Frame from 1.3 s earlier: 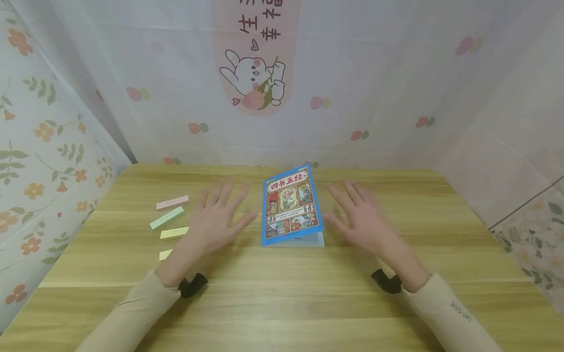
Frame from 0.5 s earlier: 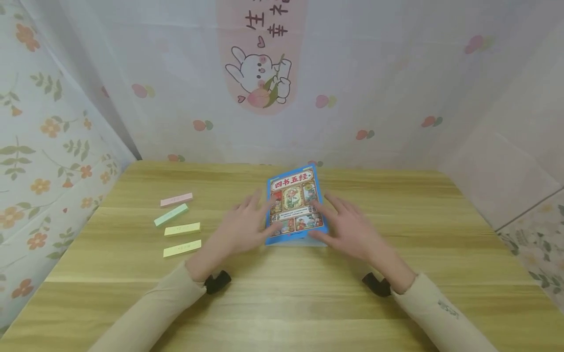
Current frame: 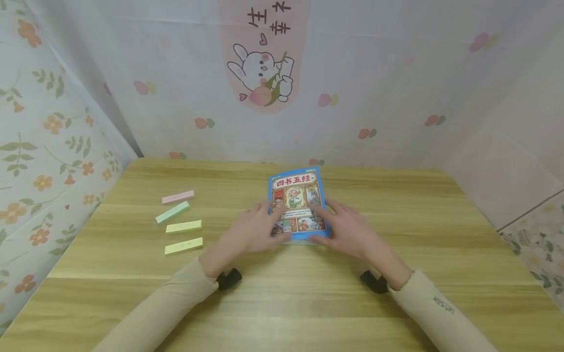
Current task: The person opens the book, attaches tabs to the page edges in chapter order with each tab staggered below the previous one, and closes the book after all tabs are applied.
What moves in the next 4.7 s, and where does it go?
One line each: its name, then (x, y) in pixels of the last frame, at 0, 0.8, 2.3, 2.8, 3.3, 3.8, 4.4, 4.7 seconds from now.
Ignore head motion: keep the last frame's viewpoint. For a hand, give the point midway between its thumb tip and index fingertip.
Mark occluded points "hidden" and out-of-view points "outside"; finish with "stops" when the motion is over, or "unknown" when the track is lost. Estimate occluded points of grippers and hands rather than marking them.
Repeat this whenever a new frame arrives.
right hand: (312, 223) (313, 225) (311, 216) (318, 204) (320, 206) (325, 203) (323, 202) (323, 197)

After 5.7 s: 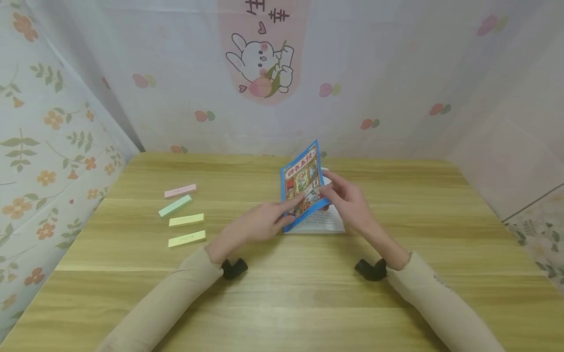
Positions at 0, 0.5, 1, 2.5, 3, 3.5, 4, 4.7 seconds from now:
left hand: (304, 207) (307, 200) (306, 181) (272, 169) (268, 174) (266, 185) (274, 195) unknown
right hand: (324, 179) (320, 175) (310, 172) (289, 198) stops

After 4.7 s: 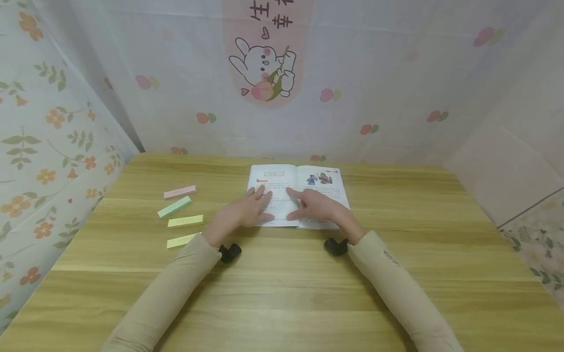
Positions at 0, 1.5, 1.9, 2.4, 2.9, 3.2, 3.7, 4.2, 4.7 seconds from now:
right hand: (290, 204) (293, 179) (293, 180) (293, 192) (294, 206) (296, 213) stops

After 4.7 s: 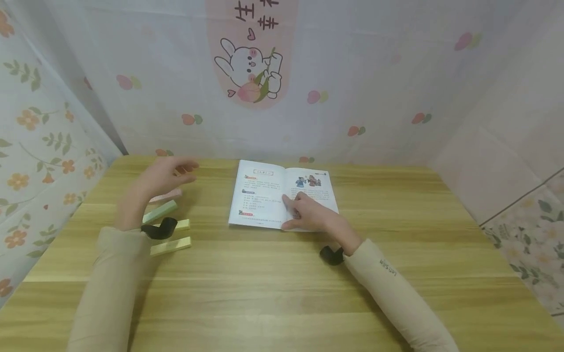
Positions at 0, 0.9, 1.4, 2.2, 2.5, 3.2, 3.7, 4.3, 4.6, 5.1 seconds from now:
pink sticky tab pad: (166, 197) (166, 195) (162, 187) (190, 158) (203, 158) (233, 164) (257, 175) (267, 183) (270, 182) (274, 174)
left hand: (198, 173) (164, 198) (159, 192) (185, 163) (197, 162) (228, 167) (254, 181) (266, 185) (267, 183) (271, 172)
right hand: (286, 212) (286, 212) (285, 212) (286, 212) (285, 211) (289, 185) (283, 181) (285, 185) (287, 183) (305, 172)

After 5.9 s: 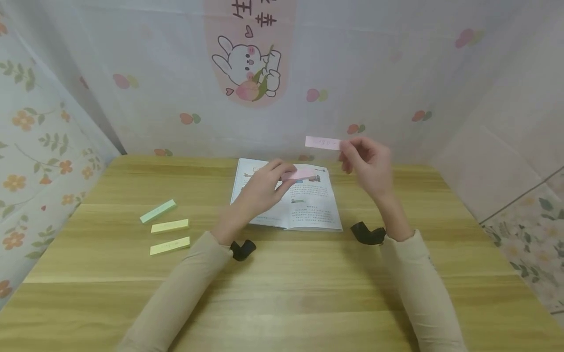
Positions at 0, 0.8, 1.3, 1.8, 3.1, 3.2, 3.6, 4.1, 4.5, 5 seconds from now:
pink sticky tab pad: (302, 174) (333, 176) (347, 176) (359, 178) (369, 193) (369, 193) (368, 193) stops
single pink sticky tab: (323, 143) (359, 129) (369, 127) (379, 127) (384, 129) (384, 129) (381, 130) (375, 130) (367, 134) (362, 139)
left hand: (298, 176) (329, 178) (344, 177) (353, 180) (361, 193) (362, 193) (362, 192) (354, 184) (339, 180) (322, 180)
right hand: (345, 148) (381, 136) (391, 133) (399, 135) (403, 135) (403, 135) (401, 136) (394, 136) (386, 140) (378, 144)

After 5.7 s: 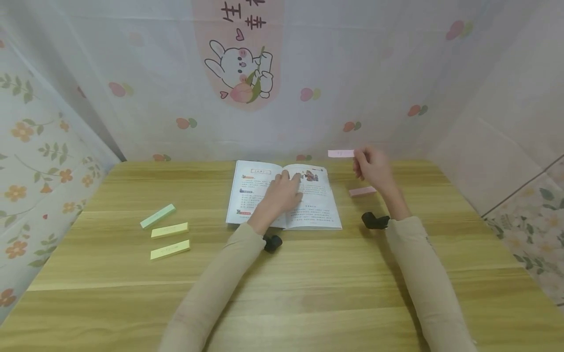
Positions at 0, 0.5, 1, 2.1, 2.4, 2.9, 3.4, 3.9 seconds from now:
single pink sticky tab: (342, 154) (336, 165) (333, 172) (332, 175) stops
left hand: (303, 183) (302, 187) (307, 187) (318, 185) (323, 189) (327, 187) stops
right hand: (358, 156) (352, 166) (348, 172) (344, 174) (344, 174) (344, 174) (347, 168) (332, 177)

